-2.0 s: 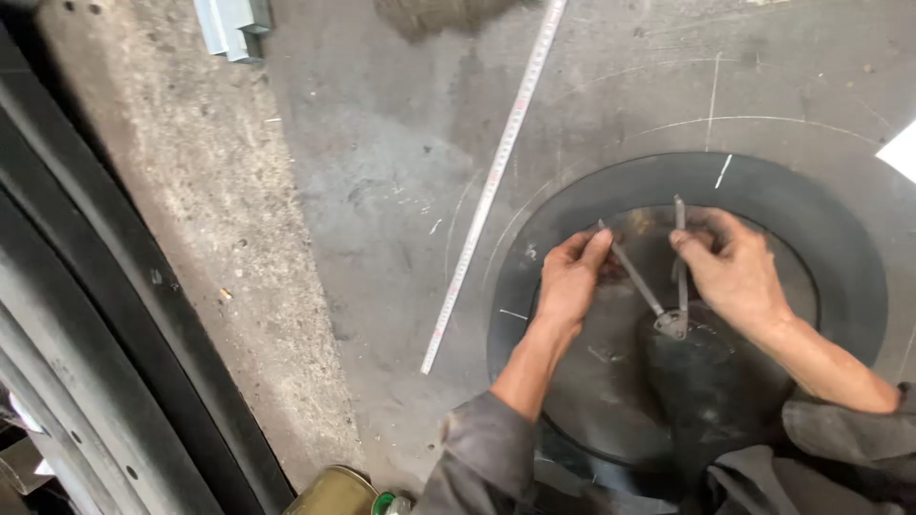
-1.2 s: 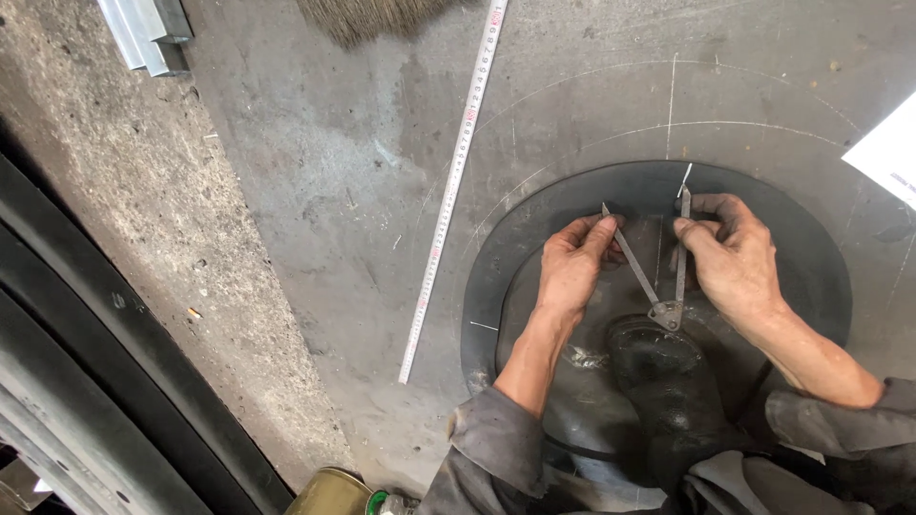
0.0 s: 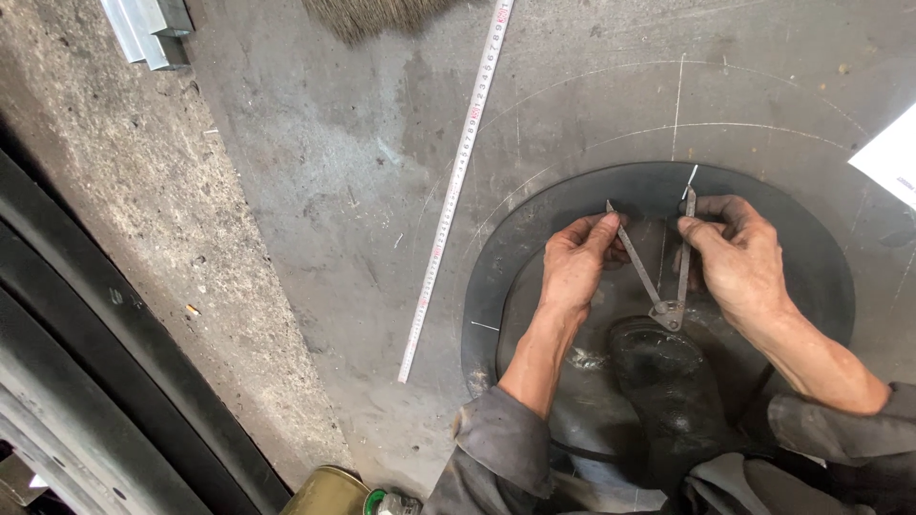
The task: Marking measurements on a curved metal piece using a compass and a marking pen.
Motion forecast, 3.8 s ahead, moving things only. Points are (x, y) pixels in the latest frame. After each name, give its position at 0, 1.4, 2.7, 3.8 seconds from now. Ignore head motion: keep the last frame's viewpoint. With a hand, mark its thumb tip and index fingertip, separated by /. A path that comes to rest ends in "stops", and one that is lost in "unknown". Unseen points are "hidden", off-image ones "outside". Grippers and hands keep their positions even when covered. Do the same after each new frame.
left hand: (613, 217)/(626, 220) (607, 210)/(622, 216) (608, 211)/(624, 229) (617, 228)/(620, 242)

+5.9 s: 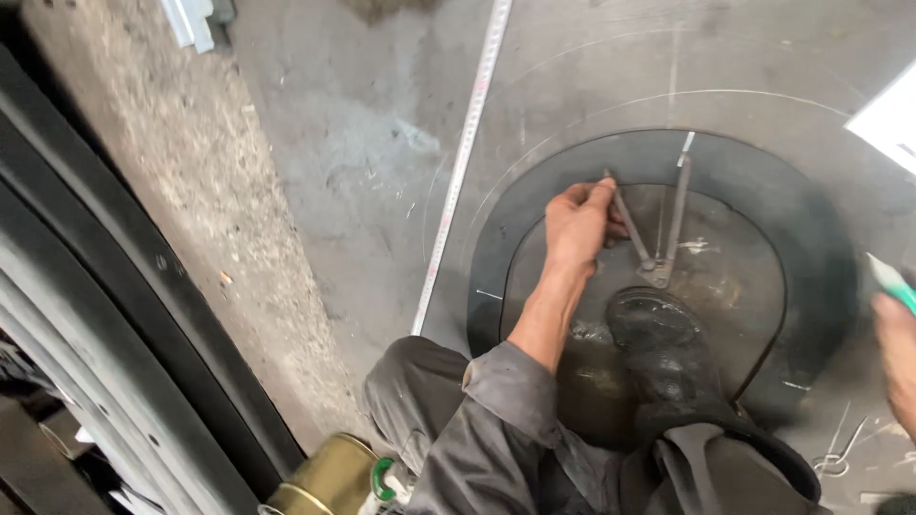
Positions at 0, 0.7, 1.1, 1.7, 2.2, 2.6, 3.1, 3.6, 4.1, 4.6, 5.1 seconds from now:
metal divider compass: (640, 248) (642, 243) (640, 241) (635, 240) (632, 241) (631, 242) (632, 242) (633, 242) (611, 245) (596, 245) (595, 244)
green marking pen with white tip: (896, 288) (601, 160) (605, 159) (599, 159) (607, 156) (618, 157) (628, 155) (635, 154) (731, 226) (731, 254) (731, 254)
left hand: (607, 179)/(617, 194) (604, 170)/(613, 185) (602, 168)/(613, 184) (598, 169)/(609, 185) (595, 170)/(608, 186) (595, 172)/(607, 186) (596, 174)/(608, 187) (597, 174)/(609, 188) (579, 182)/(594, 187) (550, 188)/(567, 194) (548, 188)/(564, 195)
right hand: (874, 301)/(880, 308) (632, 159)/(660, 140) (632, 159)/(665, 146) (626, 158)/(655, 147) (626, 156)/(654, 140) (632, 159)/(661, 146) (634, 159)/(668, 150) (637, 157)/(670, 146) (740, 226)/(766, 225) (613, 204)/(629, 200) (607, 201)/(622, 196)

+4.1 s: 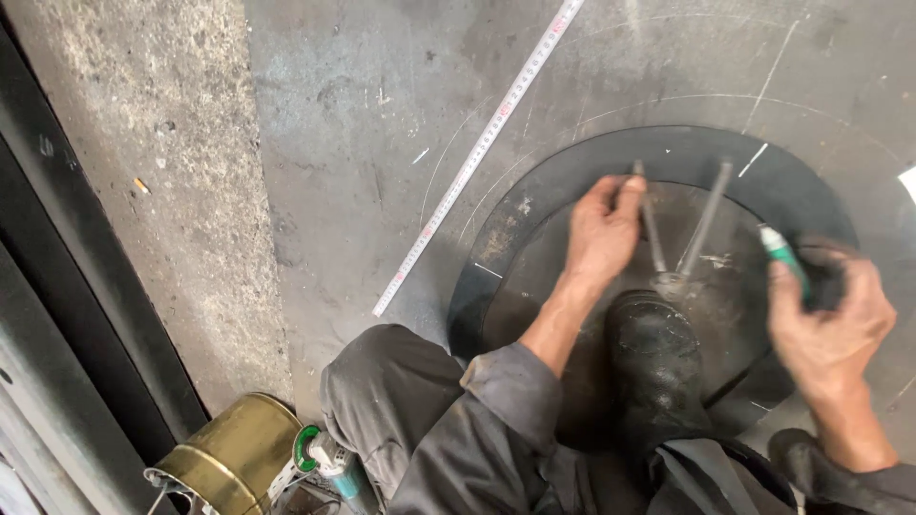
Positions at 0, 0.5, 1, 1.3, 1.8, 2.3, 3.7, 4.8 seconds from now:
metal divider compass: (657, 255) (640, 252) (638, 250) (637, 251) (631, 245) (628, 242) (641, 245) (644, 248)
green marking pen with white tip: (784, 259) (773, 287) (773, 287) (773, 287) (773, 287) (773, 287) hidden (748, 277)
left hand: (642, 181)/(649, 190) (607, 180)/(619, 191) (602, 181)/(614, 192) (600, 180)/(612, 194) (597, 175)/(609, 189) (595, 173)/(607, 185) (594, 181)/(609, 199) (599, 182)/(610, 201)
right hand: (789, 260)/(818, 265) (672, 213)/(682, 212) (668, 208)/(676, 206) (666, 208)/(674, 207) (663, 204)/(659, 206) (662, 201)/(657, 207) (671, 197)/(667, 209) (746, 285)/(767, 263)

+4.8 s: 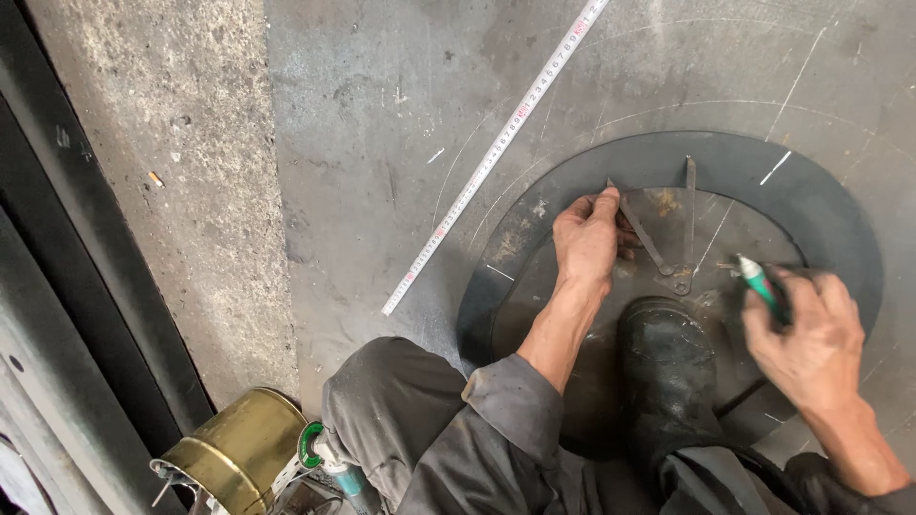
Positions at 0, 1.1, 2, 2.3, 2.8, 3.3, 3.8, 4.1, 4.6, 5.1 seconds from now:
metal divider compass: (655, 256) (662, 259) (659, 259) (656, 262) (615, 277) (614, 272) (613, 270) (611, 270) (602, 267) (613, 266)
green marking pen with white tip: (761, 288) (657, 172) (646, 174) (649, 177) (702, 220) (754, 263) stops
left hand: (612, 188)/(623, 207) (613, 187)/(627, 201) (611, 187)/(624, 203) (608, 191)/(623, 206) (562, 219)/(577, 224) (555, 221)/(573, 226) (556, 218)/(574, 229) (553, 217)/(572, 230) (547, 212)/(567, 224) (552, 217)/(573, 228)
right hand: (759, 296)/(781, 274) (642, 183)/(653, 166) (631, 182)/(650, 167) (644, 186)/(655, 173) (655, 233)/(666, 219) (623, 224)/(631, 222) (623, 224)/(634, 220) (618, 221)/(627, 223) (613, 217)/(617, 221) (619, 212)/(619, 216)

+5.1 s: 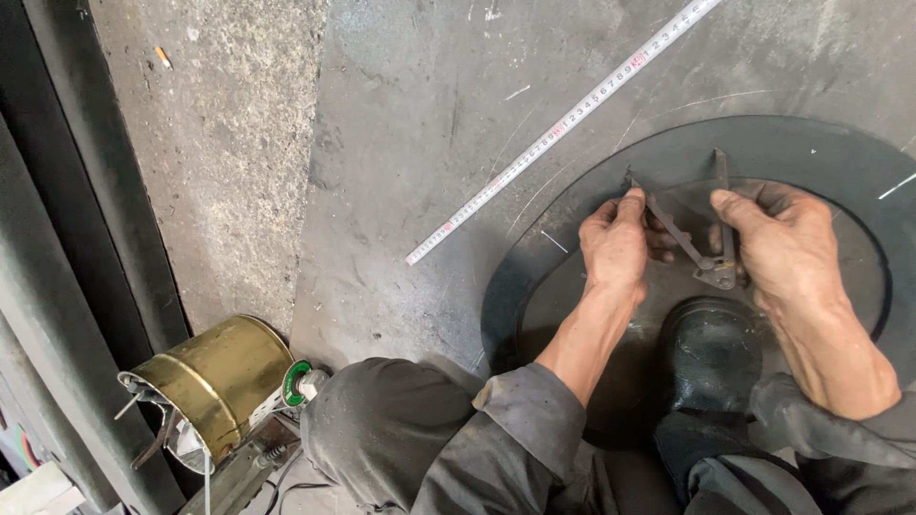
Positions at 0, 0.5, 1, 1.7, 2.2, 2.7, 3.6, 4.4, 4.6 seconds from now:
metal divider compass: (693, 253) (697, 251) (701, 258) (683, 252) (693, 254) (692, 255) (680, 253) stops
green marking pen with white tip: (823, 278) (823, 278) (823, 278) (823, 278) (823, 278) (823, 278) (660, 171) stops
right hand: (720, 194)/(714, 200) (721, 195)/(717, 206) (718, 196)/(714, 202) (707, 197)/(703, 208) (714, 197)/(706, 206) (782, 279)/(839, 260) (638, 180)/(651, 159) (637, 179)/(655, 162) (641, 178)/(658, 165)

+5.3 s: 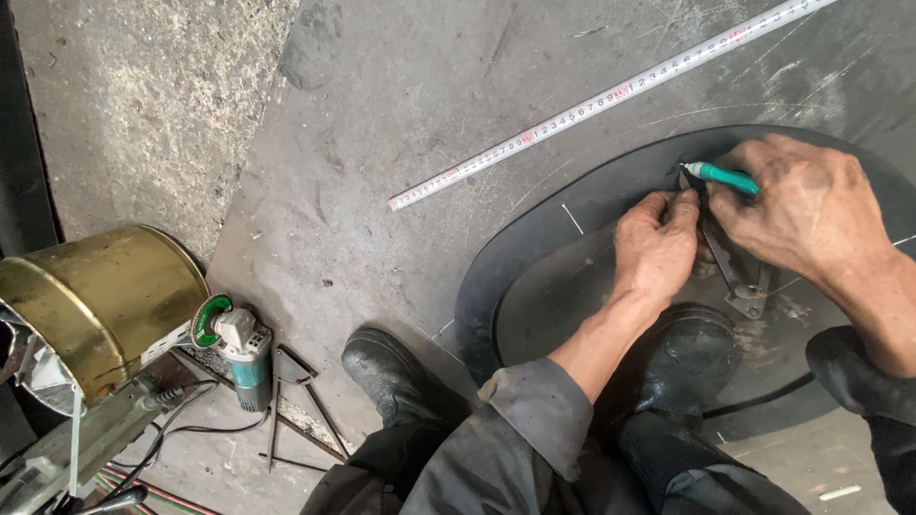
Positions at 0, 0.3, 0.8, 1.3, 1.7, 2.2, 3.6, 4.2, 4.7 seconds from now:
metal divider compass: (728, 272) (728, 270) (729, 273) (666, 285) (669, 280) (669, 280) (693, 277) (593, 295) (529, 299)
green marking pen with white tip: (724, 177) (723, 176) (820, 174) hidden hidden hidden (740, 312) (738, 281) (662, 251)
left hand: (693, 192)/(701, 210) (692, 191)/(698, 207) (693, 193)/(701, 206) (624, 221)/(640, 229) (620, 219)/(638, 225) (619, 217)/(638, 223) (625, 220)/(647, 224) (548, 231)/(567, 231) (486, 240)/(506, 239)
right hand: (720, 181)/(745, 173) (719, 181)/(741, 171) (778, 209)/(810, 193) (711, 256)/(727, 245) (698, 246)/(715, 235) (696, 243)/(710, 236) (707, 227)/(714, 226) (731, 287)/(775, 284) (659, 247)/(684, 234)

